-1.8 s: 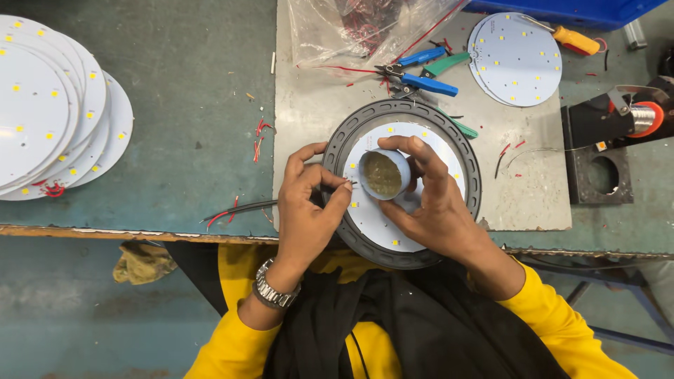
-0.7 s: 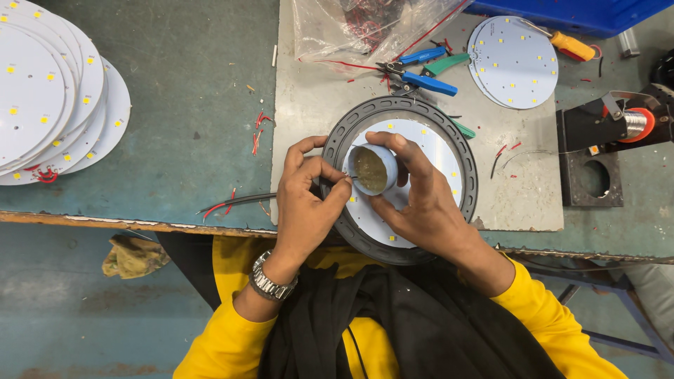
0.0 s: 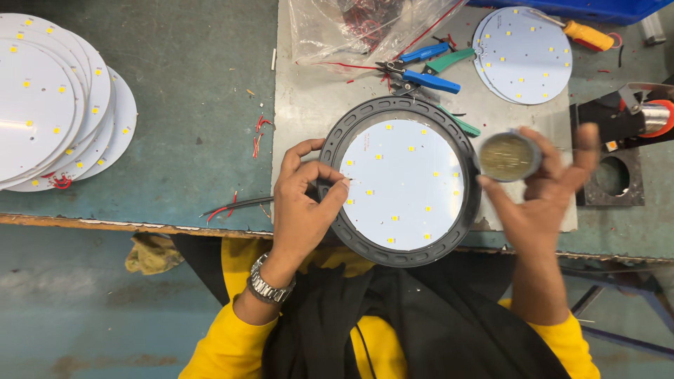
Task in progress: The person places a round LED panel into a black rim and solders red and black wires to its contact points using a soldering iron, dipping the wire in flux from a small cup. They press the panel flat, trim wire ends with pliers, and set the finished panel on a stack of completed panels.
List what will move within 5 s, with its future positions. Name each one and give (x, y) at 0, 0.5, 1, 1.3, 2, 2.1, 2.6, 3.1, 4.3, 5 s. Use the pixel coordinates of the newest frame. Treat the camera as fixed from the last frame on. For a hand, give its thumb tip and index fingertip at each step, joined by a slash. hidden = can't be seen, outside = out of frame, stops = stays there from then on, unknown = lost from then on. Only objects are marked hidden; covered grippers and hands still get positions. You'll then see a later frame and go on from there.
small blue flux cup: (509, 157) (544, 156) (538, 155) (535, 161) stops
blue-handled soldering iron: hidden hidden hidden hidden hidden hidden hidden outside outside (632, 275)
short piece of solder wire: hidden hidden hidden hidden hidden hidden (585, 150) (480, 181) (495, 187) (495, 187)
cable with red and black wires: (345, 180) (348, 176) (352, 176) (343, 178) (324, 190) (323, 189) (320, 189) (310, 187) (317, 186) (320, 186)
left hand: (344, 185)/(338, 180) (346, 181)/(340, 185) (349, 179)/(345, 181) (344, 180)/(336, 183) (317, 191)/(319, 190) (316, 189)/(320, 187) (314, 189)/(316, 189) (304, 189)/(306, 192) (311, 189)/(312, 185) (312, 192)/(319, 187)
right hand: (481, 182)/(582, 141) (509, 178)/(600, 152) (504, 178)/(588, 148) (549, 181)/(635, 159) (580, 182)/(592, 175) (576, 177)/(587, 169) (593, 159)/(596, 154) (493, 201)/(499, 197) outside (641, 277)/(627, 272)

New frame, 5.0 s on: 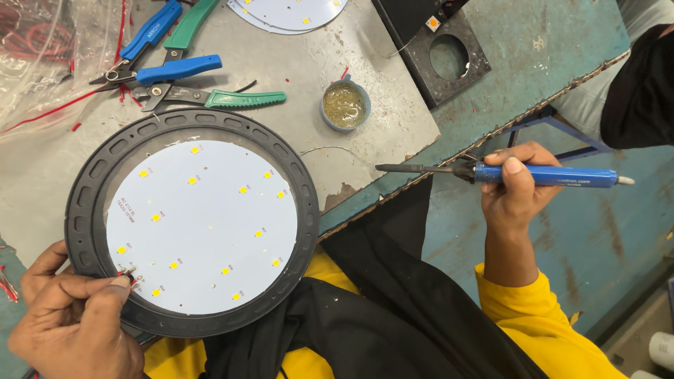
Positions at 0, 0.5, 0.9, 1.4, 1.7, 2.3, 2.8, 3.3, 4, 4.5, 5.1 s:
blue-handled soldering iron: (500, 174) (496, 174) (492, 171) (501, 157) (464, 121) (314, 144) (233, 184) (224, 193) (238, 212) (248, 215) (328, 212)
cable with red and black wires: (128, 278) (129, 276) (130, 275) (133, 271) (144, 263) (159, 236) (159, 236) (158, 238) (159, 238) (161, 240) (163, 246)
left hand: (124, 289)/(123, 283) (124, 287)/(118, 288) (124, 287)/(118, 286) (130, 279)/(126, 282) (137, 269)/(133, 271) (149, 247)/(144, 254) (149, 245)/(144, 255) (149, 246)/(143, 257) (148, 248)/(143, 258) (150, 248)/(143, 261) (154, 253)/(148, 265)
right hand: (514, 163)/(503, 161) (506, 164)/(496, 163) (504, 160)/(496, 159) (528, 143)/(510, 148) (494, 99)/(471, 107) (348, 91)/(339, 114) (252, 140)/(258, 149) (242, 147)/(251, 158) (256, 162)/(266, 165) (263, 164)/(275, 168) (346, 161)/(335, 167)

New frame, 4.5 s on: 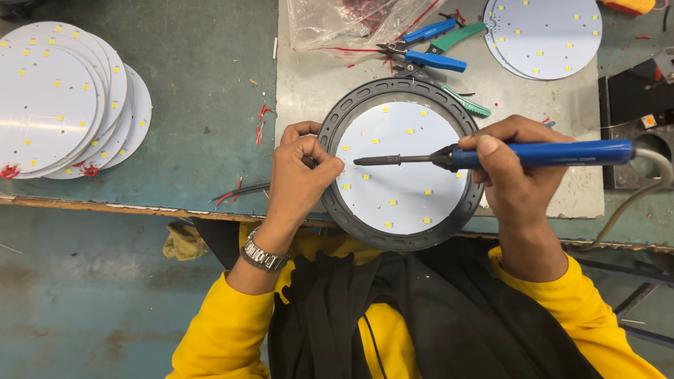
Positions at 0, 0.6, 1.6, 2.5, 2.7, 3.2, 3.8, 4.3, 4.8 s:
blue-handled soldering iron: (487, 156) (529, 181) (552, 254) (468, 188) (455, 176) (472, 126) (485, 137) (553, 153) (560, 156)
cable with red and black wires: (342, 163) (339, 168) (334, 184) (336, 168) stops
black rim with round LED panel: (401, 164) (401, 164) (401, 164) (398, 169) (401, 164) (398, 145) stops
left hand: (337, 163)/(326, 169) (335, 168)/(325, 174) (296, 224)/(278, 196) (326, 185)/(336, 173) (330, 185)/(337, 170) (346, 174)/(335, 166) (330, 174)/(332, 163) (335, 176)/(330, 168) (332, 177)/(331, 172)
right hand: (485, 139)/(477, 151) (547, 170)/(523, 174) (554, 280)/(559, 244) (452, 214)/(459, 189) (436, 199)/(447, 178) (450, 144)/(468, 123) (467, 164)/(482, 144) (528, 185)/(550, 161) (537, 190)/(560, 164)

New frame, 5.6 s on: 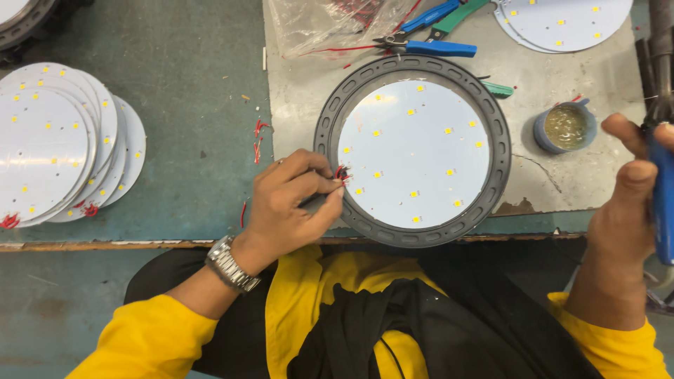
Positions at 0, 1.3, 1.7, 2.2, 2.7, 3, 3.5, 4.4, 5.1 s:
small blue flux cup: (564, 127) (449, 164) (409, 158) (399, 159) (390, 156) (388, 162) (388, 166) (384, 161) (401, 162)
blue-handled soldering iron: (663, 132) (542, 115) (446, 111) (428, 119) (420, 129) (418, 144) (419, 152) (414, 148) (445, 146)
left hand: (338, 192)/(330, 189) (335, 181)/(329, 176) (334, 174)/(329, 170) (336, 182)/(331, 172) (334, 178)/(332, 169) (337, 177)/(329, 167) (339, 172)/(327, 159) (341, 175)/(325, 163) (340, 181)/(333, 172)
right hand: (632, 174)/(655, 139) (439, 198)/(522, 143) (391, 196)/(428, 132) (379, 196)/(408, 138) (370, 194)/(394, 157) (368, 199)/(391, 168) (366, 203)/(391, 176) (365, 199)/(384, 170) (385, 197)/(418, 166)

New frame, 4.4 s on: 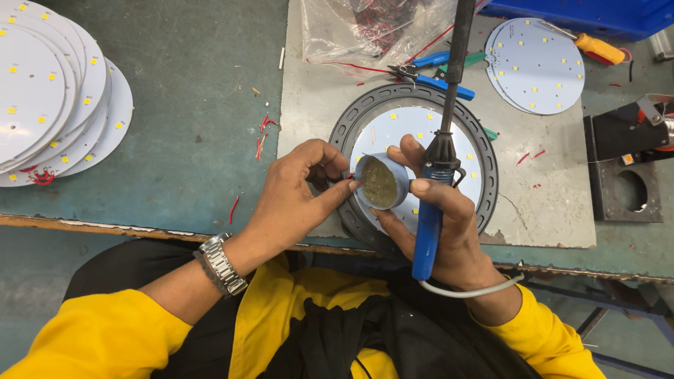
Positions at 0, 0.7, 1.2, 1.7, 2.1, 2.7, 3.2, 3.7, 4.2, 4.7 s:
small blue flux cup: (380, 182) (403, 185) (382, 186) (383, 186) (384, 181) (383, 189) (385, 185) (430, 172) (563, 192) (572, 193)
blue-handled soldering iron: (438, 171) (464, 174) (438, 173) (437, 179) (438, 172) (437, 181) (440, 177) (497, 166) (597, 255) (592, 245)
left hand: (354, 186)/(341, 172) (353, 192)/(345, 182) (353, 186)/(341, 172) (355, 187)/(341, 169) (355, 187)/(341, 169) (354, 187)/(340, 171) (356, 190)/(343, 172) (353, 191)/(344, 181) (354, 196)/(342, 195) (351, 198)/(337, 195)
right hand: (374, 213)/(415, 186) (394, 214)/(444, 187) (375, 217)/(417, 189) (376, 220)/(416, 193) (376, 211)/(417, 183) (380, 221)/(418, 196) (376, 215)/(418, 191) (415, 200)/(481, 174) (541, 209)/(599, 189) (548, 204)/(590, 189)

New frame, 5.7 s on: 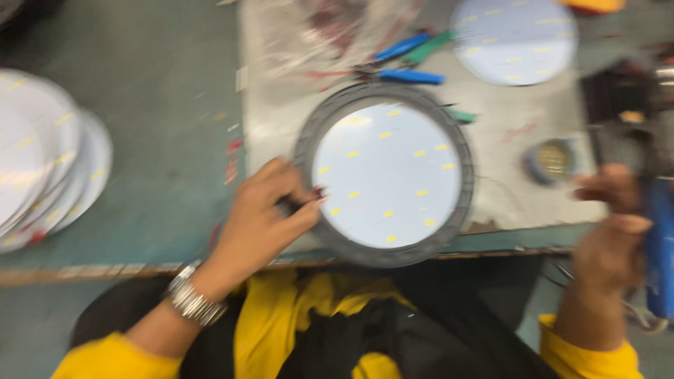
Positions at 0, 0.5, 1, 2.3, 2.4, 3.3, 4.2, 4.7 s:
blue-handled soldering iron: (661, 205) (656, 230) outside (654, 285) (651, 283) (654, 258) (500, 181) (461, 180)
cable with red and black wires: (318, 194) (277, 206) (279, 207) (275, 208) (278, 208) (287, 206) (318, 187) (316, 187)
left hand: (312, 210)/(300, 210) (278, 217)/(270, 215) (273, 225)/(262, 222) (272, 225)/(258, 221) (274, 224)/(262, 220) (283, 222)/(271, 223) (315, 204)/(303, 200) (313, 203)/(302, 199)
right hand: (630, 224)/(648, 176) outside/(666, 219) outside (671, 282)/(664, 274) (669, 279)/(660, 272) outside/(665, 250) (526, 169)/(520, 172) (467, 169)/(459, 172)

